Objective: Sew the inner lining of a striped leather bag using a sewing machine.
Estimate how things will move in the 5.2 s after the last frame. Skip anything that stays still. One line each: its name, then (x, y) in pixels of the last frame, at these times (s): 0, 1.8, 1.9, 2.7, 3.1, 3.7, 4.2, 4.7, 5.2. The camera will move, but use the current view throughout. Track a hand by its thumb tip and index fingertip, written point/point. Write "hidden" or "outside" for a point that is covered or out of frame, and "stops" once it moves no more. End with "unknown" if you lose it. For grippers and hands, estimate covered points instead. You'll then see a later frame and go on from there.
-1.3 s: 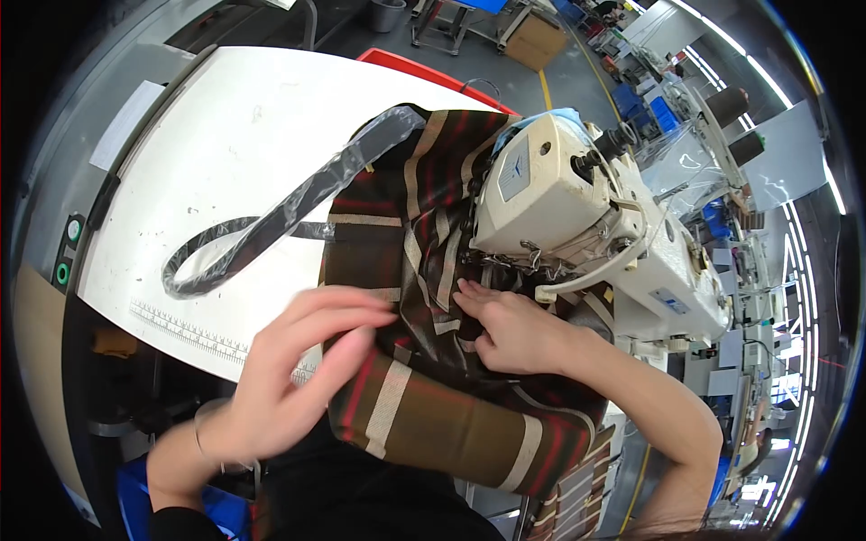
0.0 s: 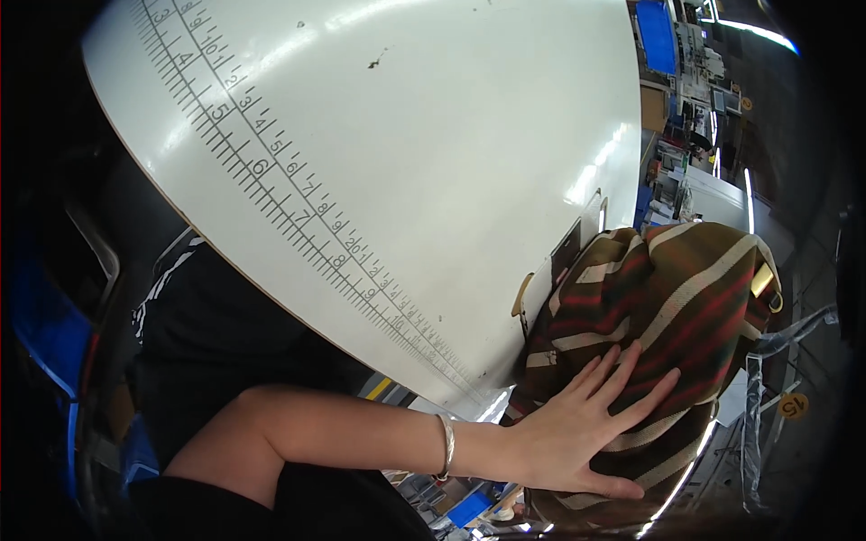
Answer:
striped brown leather bag: (649, 338) (470, 361) (471, 362) (495, 362) (481, 342) (508, 354) (520, 327) (542, 343) (500, 317)
left hand: (629, 491)/(665, 370) (482, 315)/(519, 300) (480, 315)/(518, 299) (492, 298)/(516, 282) (497, 285)/(528, 272) (450, 392)/(498, 358) unknown
right hand: (532, 394)/(554, 347) (486, 368)/(496, 335) (490, 365)/(499, 335) (535, 356)/(540, 334) (519, 331)/(525, 309) (452, 457)/(465, 396) (463, 402)/(479, 334) (447, 390)/(470, 338) (434, 386)/(445, 353)

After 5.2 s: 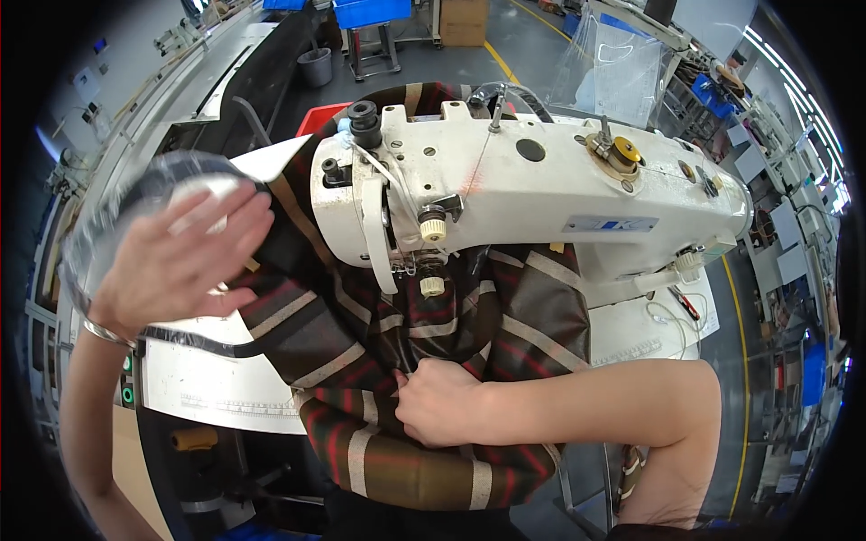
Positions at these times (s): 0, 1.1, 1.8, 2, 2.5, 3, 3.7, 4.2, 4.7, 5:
striped brown leather bag: (422, 341) (422, 360) (429, 383) (430, 386) (418, 382) (416, 380) (423, 402) (429, 429) (391, 436) (390, 432)
left hand: (241, 273)/(256, 231) (409, 356)/(383, 348) (399, 362)/(388, 369) (416, 378)/(384, 362) (385, 398)/(403, 328) (373, 373)/(385, 350) (367, 365)/(392, 341) (355, 362)/(379, 342) (351, 363)/(380, 343) (352, 367)/(381, 349)
right hand: (409, 422)/(417, 395) (387, 426)/(396, 406) (407, 334)/(413, 326) (406, 335)/(402, 328) (452, 379)/(429, 347) (455, 373)/(432, 356) (447, 374)/(430, 345) (443, 377)/(428, 332) (434, 372)/(423, 331) (452, 373)/(428, 342)

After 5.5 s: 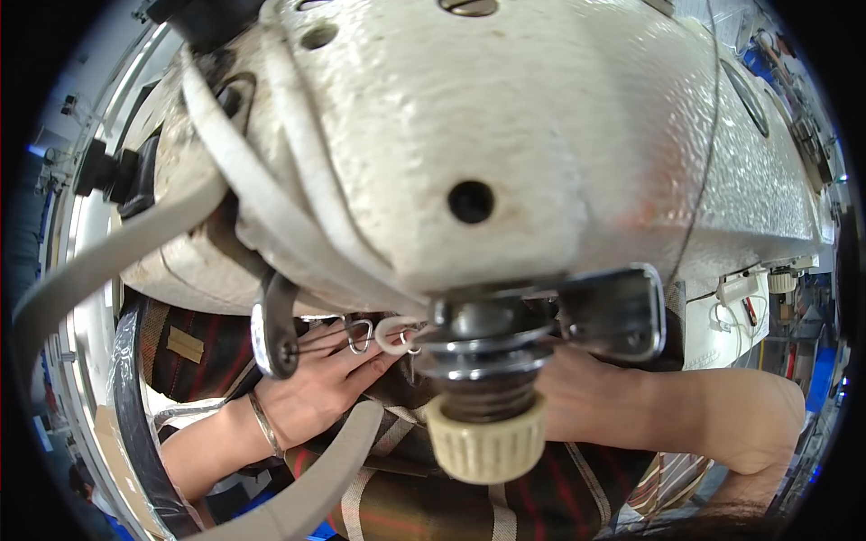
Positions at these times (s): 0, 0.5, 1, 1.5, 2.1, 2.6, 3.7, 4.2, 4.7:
striped brown leather bag: (406, 453) (431, 434) (445, 439) (521, 466) (339, 470) (433, 476) (549, 482) (427, 418) (439, 415)
left hand: (352, 383)/(390, 356) (349, 389)/(400, 337) (359, 382)/(408, 334) (353, 386)/(400, 343) (369, 399)/(405, 354) (371, 412)/(420, 376) (388, 349)/(393, 341) (428, 381)/(393, 368) (417, 383)/(397, 386)
right hand: (480, 400)/(443, 358) (478, 388)/(436, 353) (472, 400)/(433, 365) (477, 406)/(455, 356) (467, 400)/(465, 361) (466, 399)/(462, 352) (471, 422)/(438, 376) (486, 450)/(484, 436) (443, 377)/(436, 366)

